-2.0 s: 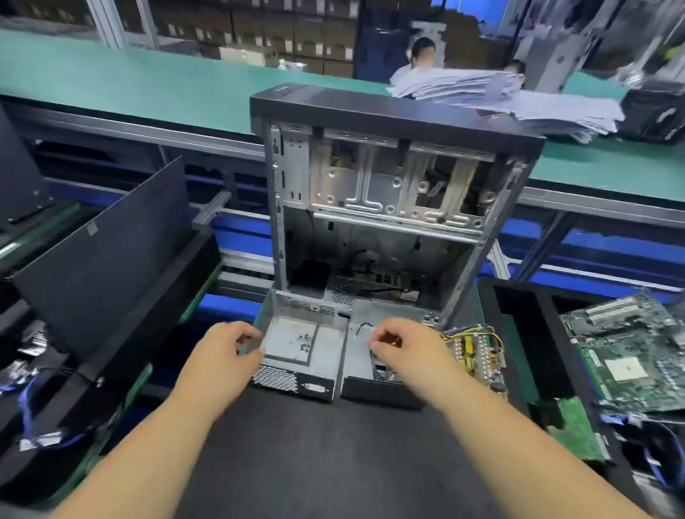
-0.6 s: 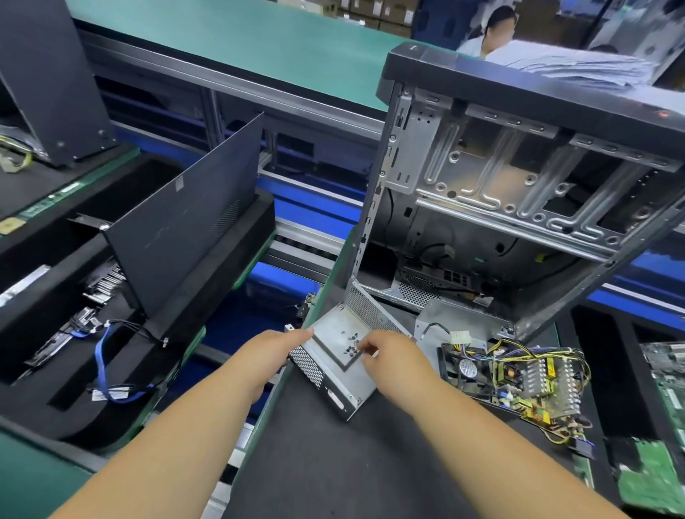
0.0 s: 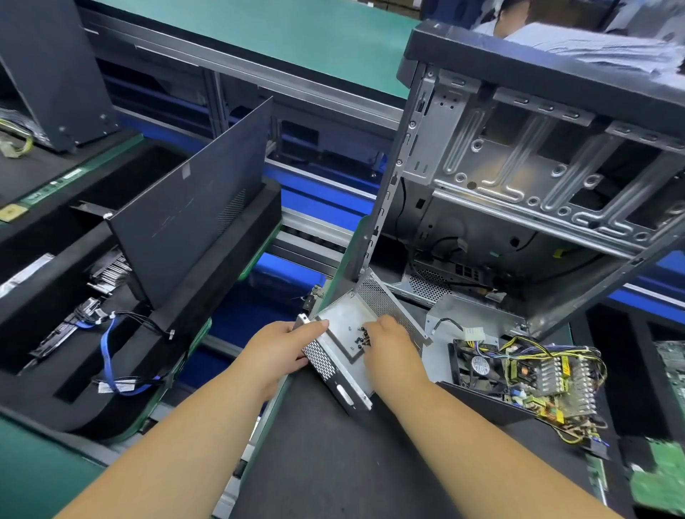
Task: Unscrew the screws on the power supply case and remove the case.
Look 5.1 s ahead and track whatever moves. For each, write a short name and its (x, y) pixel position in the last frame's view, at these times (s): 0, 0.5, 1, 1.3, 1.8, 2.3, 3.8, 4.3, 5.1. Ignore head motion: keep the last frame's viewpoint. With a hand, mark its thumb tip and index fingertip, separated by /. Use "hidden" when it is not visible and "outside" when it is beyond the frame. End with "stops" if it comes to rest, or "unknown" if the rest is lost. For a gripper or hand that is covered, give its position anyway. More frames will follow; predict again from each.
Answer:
perforated metal power supply case: (354, 339) (353, 339) (350, 318) (354, 310) (361, 314) (358, 315) (336, 302) (347, 311) (355, 313)
bunch of small screws: (363, 339) (357, 330) (350, 321) (351, 307) (363, 317) (360, 322) hidden hidden hidden
left hand: (326, 323)/(326, 333) (324, 322)/(326, 331) (326, 308)/(316, 319) (337, 305)/(307, 287) (350, 312)/(327, 304) (341, 310)/(324, 316) (312, 295)/(292, 313) (324, 302)/(301, 316) (337, 312)/(312, 309)
right hand: (379, 349)/(365, 332) (366, 342)/(353, 323) (364, 333)/(350, 308) (378, 338)/(370, 321) (368, 315)/(370, 301) (354, 326)/(356, 315) (392, 342)/(386, 333) (353, 326)/(352, 306) (355, 322)/(354, 322)

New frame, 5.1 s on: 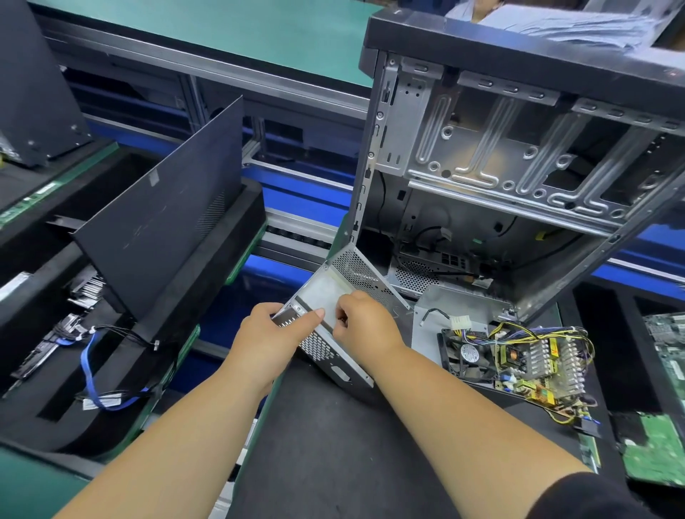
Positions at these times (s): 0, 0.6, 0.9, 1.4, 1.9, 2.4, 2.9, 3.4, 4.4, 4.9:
perforated metal power supply case: (338, 310) (322, 299) (323, 297) (327, 302) (335, 307) (344, 306) (344, 308) (344, 308) (334, 298) (345, 299)
left hand: (320, 311)/(296, 309) (299, 293)/(275, 306) (298, 293)/(276, 306) (306, 301)/(284, 301) (324, 308)/(286, 285) (343, 316)/(301, 283) (342, 318)/(294, 277) (340, 317)/(291, 277) (325, 302)/(283, 278) (330, 306)/(298, 288)
right hand: (342, 319)/(340, 319) (376, 342)/(373, 334) (388, 341)/(380, 331) (348, 334)/(357, 324) (354, 336)/(353, 334) (349, 333)/(356, 335) (351, 335)/(354, 336) (371, 336)/(368, 328) (359, 322)/(356, 314) (346, 307)/(350, 298)

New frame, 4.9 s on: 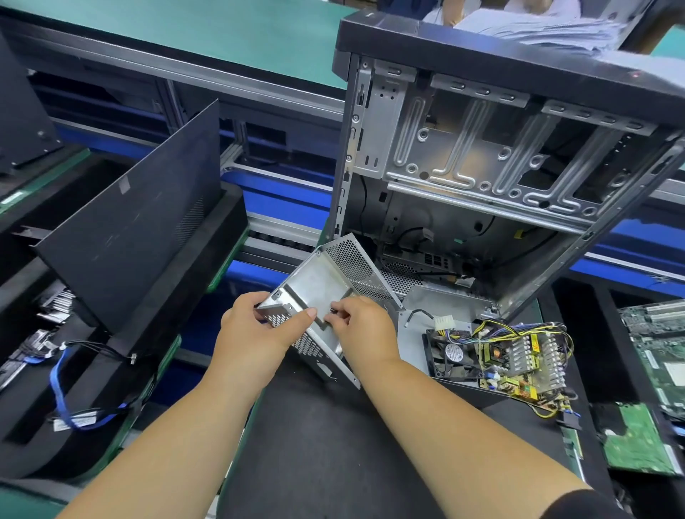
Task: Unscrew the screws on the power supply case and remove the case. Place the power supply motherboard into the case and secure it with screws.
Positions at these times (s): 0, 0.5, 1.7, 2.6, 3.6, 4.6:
perforated metal power supply case: (327, 304) (323, 306) (285, 312) outside outside outside
left hand: (311, 312)/(279, 295) (306, 313)/(273, 289) (229, 319)/(232, 331) (377, 486)/(366, 486) (355, 434)/(349, 416) (440, 404)/(456, 388)
right hand: (330, 311)/(334, 302) (341, 316)/(340, 316) (375, 302)/(372, 310) (447, 450)/(430, 445) (447, 441)/(456, 424) (543, 355)/(566, 358)

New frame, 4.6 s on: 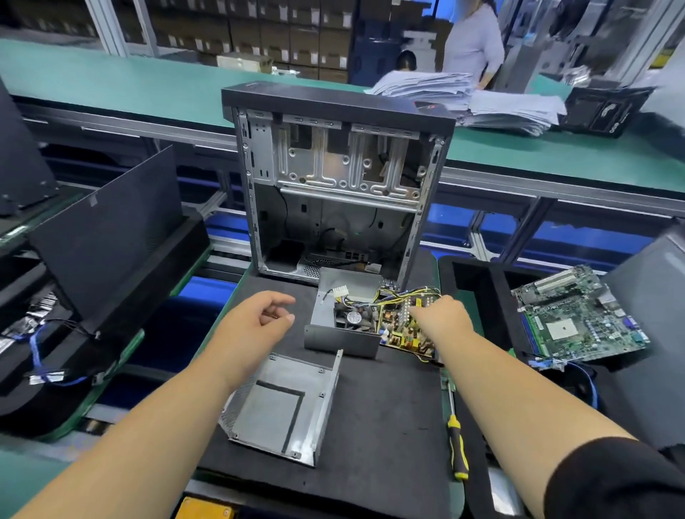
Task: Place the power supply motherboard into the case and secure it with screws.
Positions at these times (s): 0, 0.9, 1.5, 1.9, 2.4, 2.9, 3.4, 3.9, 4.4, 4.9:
perforated metal power supply case: (283, 407) (287, 403) (316, 413) (327, 420) stops
metal power supply cover with fan: (345, 314) (345, 314) (345, 314) (345, 314) (345, 313) (283, 288) (221, 296) (238, 304) (253, 303) (234, 310)
power supply circuit board with wires: (412, 326) (440, 313) (446, 313) (448, 318) (437, 321) (409, 307) (376, 304) (373, 307) (373, 312) (359, 324)
left hand: (288, 315)/(297, 302) (253, 341)/(235, 319) (281, 366)/(279, 369) (301, 329)/(301, 318) (314, 328)/(309, 333) (249, 309)/(251, 304) (184, 318)/(189, 311) (200, 326)/(207, 322) (216, 322)/(221, 319) (272, 273)/(291, 265)
right hand: (413, 308)/(436, 312) (437, 292)/(467, 301) (438, 290)/(471, 305) (438, 294)/(476, 300) (425, 295)/(463, 298) (399, 284)/(434, 282) (365, 282)/(397, 279) (356, 285)/(390, 278) (354, 287)/(389, 274) (341, 302)/(374, 292)

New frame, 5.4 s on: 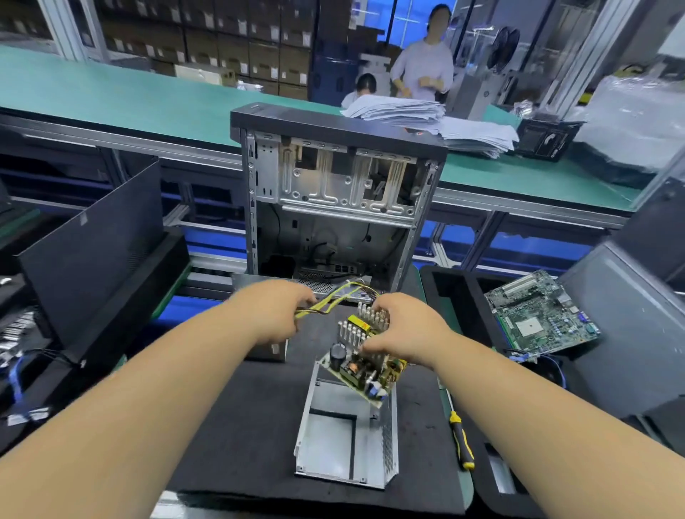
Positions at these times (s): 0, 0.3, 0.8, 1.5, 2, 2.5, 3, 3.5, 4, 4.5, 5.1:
perforated metal power supply case: (346, 430) (346, 430) (346, 430) (347, 436) (370, 430) (379, 434) (379, 434) (379, 434) (379, 434) (379, 434) (375, 427)
power supply circuit board with wires: (365, 356) (373, 372) (361, 390) (350, 407) (369, 421) (367, 421) (365, 422) (361, 424) (367, 425) (362, 421) (360, 425)
left hand: (298, 320)/(317, 299) (252, 282)/(262, 279) (264, 317)/(272, 295) (313, 388)/(314, 359) (329, 391)/(327, 367) (358, 427)/(356, 373) (355, 431)/(349, 387) (355, 431)/(346, 391) (364, 434)/(355, 394) (311, 354)/(327, 349) (331, 382)/(330, 362)
right hand: (361, 345)/(374, 318) (371, 364)/(361, 321) (360, 385)/(347, 340) (348, 400)/(335, 360) (370, 417)/(351, 375) (360, 422)/(366, 392) (393, 372)/(389, 344) (400, 378)/(387, 365) (380, 430)/(360, 379) (365, 426)/(362, 377) (357, 434)/(356, 384)

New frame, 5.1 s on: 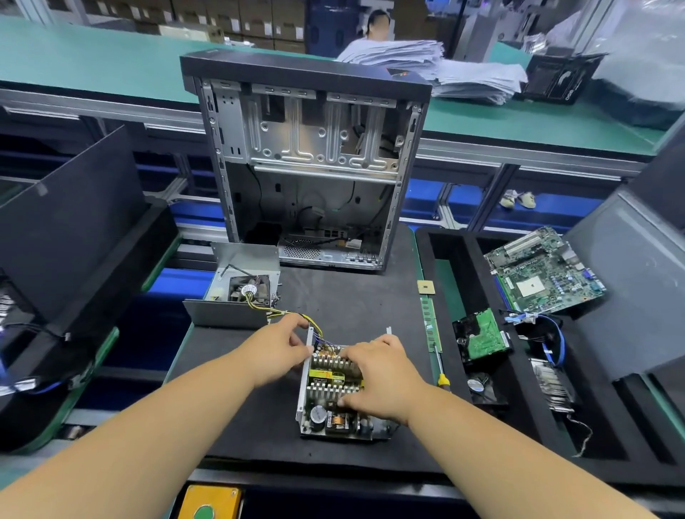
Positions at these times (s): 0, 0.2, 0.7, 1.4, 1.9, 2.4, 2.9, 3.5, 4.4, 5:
perforated metal power supply case: (349, 393) (349, 392) (348, 392) (347, 391) (349, 391) (347, 390) (370, 383) (387, 374) stops
power supply circuit board with wires: (338, 391) (338, 390) (337, 390) (336, 391) (341, 390) (342, 391) (363, 383) (376, 374) stops
yellow and black screwdriver: (441, 372) (441, 372) (441, 372) (441, 372) (441, 372) (450, 398) (460, 376) (442, 310) (356, 263) (354, 264)
left hand: (310, 349)/(310, 329) (307, 349)/(310, 328) (308, 348)/(310, 328) (310, 347)/(310, 331) (311, 326)/(314, 312) (311, 347)/(302, 358) (334, 337)/(326, 351) (317, 303)/(318, 311) (272, 282)/(278, 286) (275, 286)/(276, 293)
right hand: (336, 399)/(338, 350) (336, 398)/(337, 348) (336, 401)/(337, 349) (336, 402)/(335, 349) (401, 329)/(400, 317) (430, 378)/(446, 366) (448, 355)/(449, 348) (428, 298)/(424, 298) (364, 269)/(357, 268) (360, 269)/(354, 269)

